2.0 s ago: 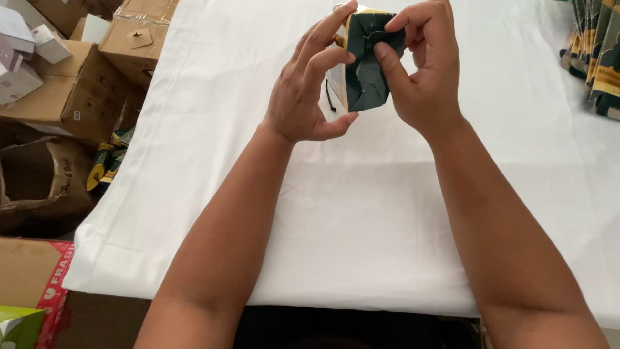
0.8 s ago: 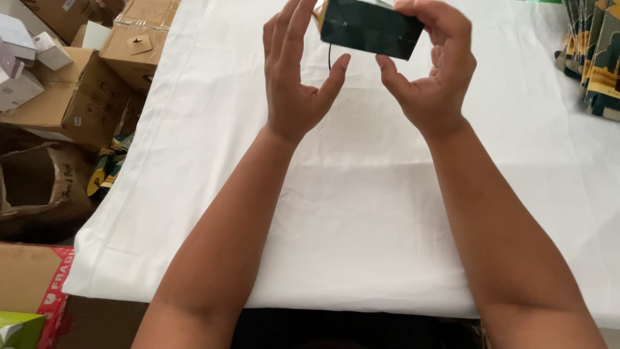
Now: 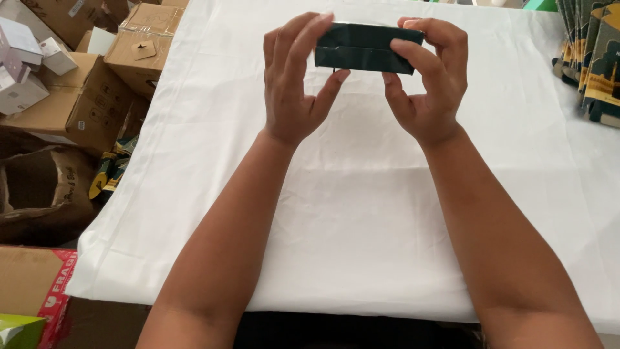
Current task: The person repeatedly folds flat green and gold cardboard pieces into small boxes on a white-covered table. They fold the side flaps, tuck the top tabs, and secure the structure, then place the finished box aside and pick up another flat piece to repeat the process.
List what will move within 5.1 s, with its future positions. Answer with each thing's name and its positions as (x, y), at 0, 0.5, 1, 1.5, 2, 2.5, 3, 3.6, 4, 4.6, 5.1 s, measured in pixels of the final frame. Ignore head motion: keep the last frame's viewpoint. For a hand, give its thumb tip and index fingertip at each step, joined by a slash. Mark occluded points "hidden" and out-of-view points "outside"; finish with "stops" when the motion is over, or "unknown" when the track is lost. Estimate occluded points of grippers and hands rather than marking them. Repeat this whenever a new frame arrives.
green and gold cardboard gift box: (367, 47) (364, 48) (397, 26) (363, 72) (371, 83) (363, 84) (364, 88) (363, 90) (358, 85) (354, 67) (363, 84)
left hand: (344, 66)/(327, 22) (350, 68)/(339, 24) (368, 81)/(352, 55) (386, 114)/(338, 26) (375, 107)/(346, 37) (376, 107)/(345, 37) (344, 54)/(348, 49) (327, 55)/(341, 69) (319, 54)/(305, 41) (348, 59)/(330, 34) (339, 52)/(345, 61)
right hand: (390, 64)/(395, 45) (382, 63)/(396, 23) (422, 34)/(419, 17) (393, 76)/(377, 46) (452, 8)/(437, 17) (391, 49)/(381, 58) (385, 58)/(423, 18) (407, 51)/(391, 66) (385, 68)/(392, 44) (380, 59)/(401, 24) (403, 46)/(388, 34)

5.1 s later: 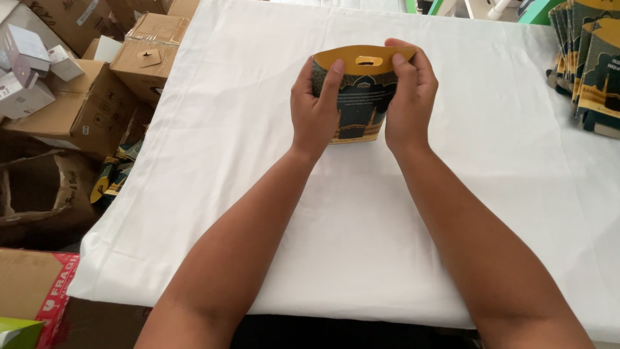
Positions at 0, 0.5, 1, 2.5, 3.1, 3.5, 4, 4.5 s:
green and gold cardboard gift box: (361, 94) (362, 84) (362, 76) (345, 91) (358, 89) (355, 88) (368, 74) (365, 86)
left hand: (338, 63)/(344, 72) (333, 72)/(346, 64) (330, 69)/(344, 62) (348, 105)/(348, 72) (345, 98)/(335, 39) (338, 72)/(315, 31) (370, 97)/(353, 48) (333, 81)/(351, 76)
right hand: (399, 58)/(385, 47) (392, 62)/(386, 55) (406, 65)/(381, 51) (378, 81)/(374, 77) (396, 66)/(390, 49) (386, 65)/(433, 25) (384, 65)/(388, 51) (387, 65)/(387, 54)

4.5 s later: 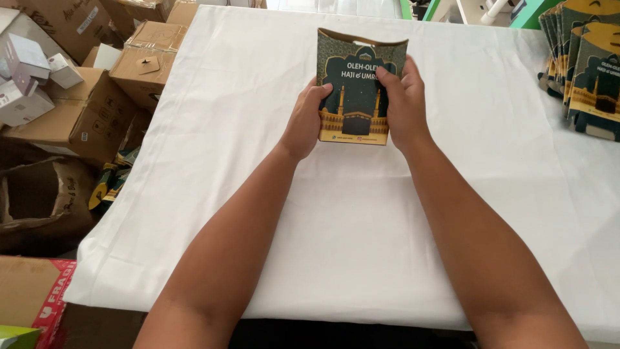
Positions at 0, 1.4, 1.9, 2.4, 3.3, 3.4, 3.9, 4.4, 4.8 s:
green and gold cardboard gift box: (358, 89) (210, 26) outside hidden hidden hidden hidden hidden hidden
green and gold cardboard gift box: (598, 80) (598, 80) (598, 80) (598, 80) (598, 80) (598, 80) (616, 64) (487, 77) (325, 92)
left hand: (327, 85)/(345, 80) (231, 51)/(195, 10) outside (83, 145)/(69, 141) (336, 120)/(333, 112) (336, 119)/(333, 112) (336, 114)/(334, 111) (319, 94)/(322, 97) (296, 86)/(322, 108)

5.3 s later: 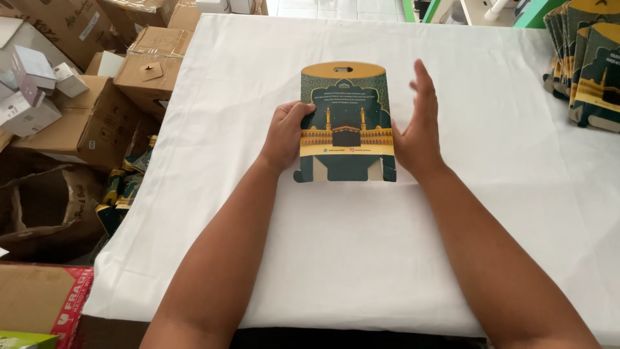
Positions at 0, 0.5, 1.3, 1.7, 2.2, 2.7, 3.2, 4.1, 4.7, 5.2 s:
green and gold cardboard gift box: (345, 122) (363, 101) (357, 98) (348, 106) (349, 107) (368, 105) (359, 120) (363, 124) stops
left hand: (321, 102)/(321, 120) (305, 105)/(309, 80) (334, 105)/(326, 77) (359, 137)/(334, 71) (363, 138)/(341, 72) (357, 124)/(315, 70) (356, 123)/(353, 93) (335, 107)/(342, 102) (351, 112)/(367, 94) (357, 128)/(368, 115)
right hand: (389, 118)/(410, 70) (381, 110)/(388, 103) (381, 112)/(374, 93) (356, 133)/(353, 83) (353, 134)/(350, 80) (386, 119)/(388, 88) (379, 124)/(387, 88) (401, 108)/(397, 98) (380, 138)/(382, 112) (387, 133)/(390, 108)

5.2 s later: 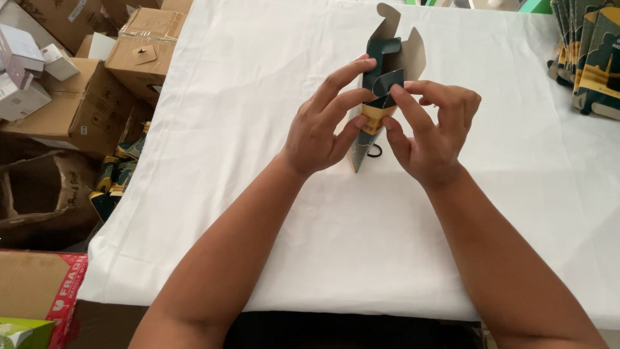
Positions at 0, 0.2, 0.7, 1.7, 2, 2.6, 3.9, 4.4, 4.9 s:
green and gold cardboard gift box: (380, 93) (381, 94) (383, 95) (357, 89) (380, 90) (376, 104) (372, 104) (374, 101) (379, 82)
left hand: (362, 112)/(373, 98) (362, 114)/(373, 96) (361, 115)/(373, 104) (332, 88)/(307, 33) (368, 113)/(362, 82) (390, 149)/(395, 119) (372, 133)/(371, 118) (378, 136)/(368, 108) (350, 99)/(345, 83)
right hand: (392, 117)/(396, 91) (391, 117)/(395, 91) (390, 117)/(389, 98) (392, 113)/(408, 84) (410, 88)/(413, 64) (404, 133)/(393, 111) (384, 131)/(381, 119) (390, 133)/(387, 117) (368, 147)/(365, 114)

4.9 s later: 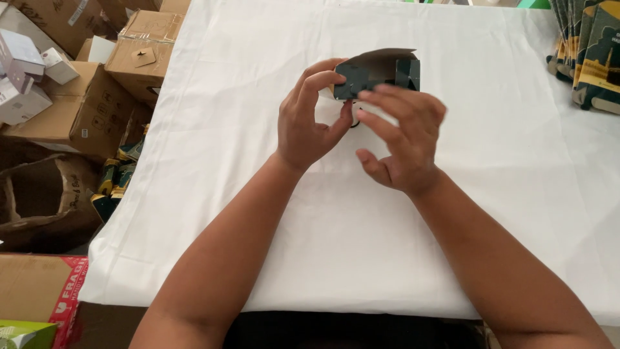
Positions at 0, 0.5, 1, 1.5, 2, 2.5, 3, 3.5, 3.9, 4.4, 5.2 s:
green and gold cardboard gift box: (376, 80) (377, 99) (375, 100) (378, 101) (378, 101) (368, 95) (366, 94) (365, 92) (366, 93) (363, 93) (358, 91)
left hand: (347, 97)/(341, 81) (354, 112)/(355, 95) (360, 114)/(355, 95) (360, 115)/(357, 96) (363, 118)/(359, 95) (344, 96)/(357, 73) (351, 95)/(367, 79) (374, 110)/(368, 98) (372, 114)/(363, 104) (370, 111)/(370, 87) (368, 99)/(363, 98)
right hand: (365, 145)/(362, 111) (367, 108)/(373, 103) (376, 103)/(379, 101) (383, 99)/(383, 102) (382, 102)/(383, 107) (393, 101)/(381, 77) (383, 97)/(398, 85) (380, 96)/(387, 94) (387, 94)/(388, 92) (389, 97)/(384, 92) (376, 106)/(384, 91)

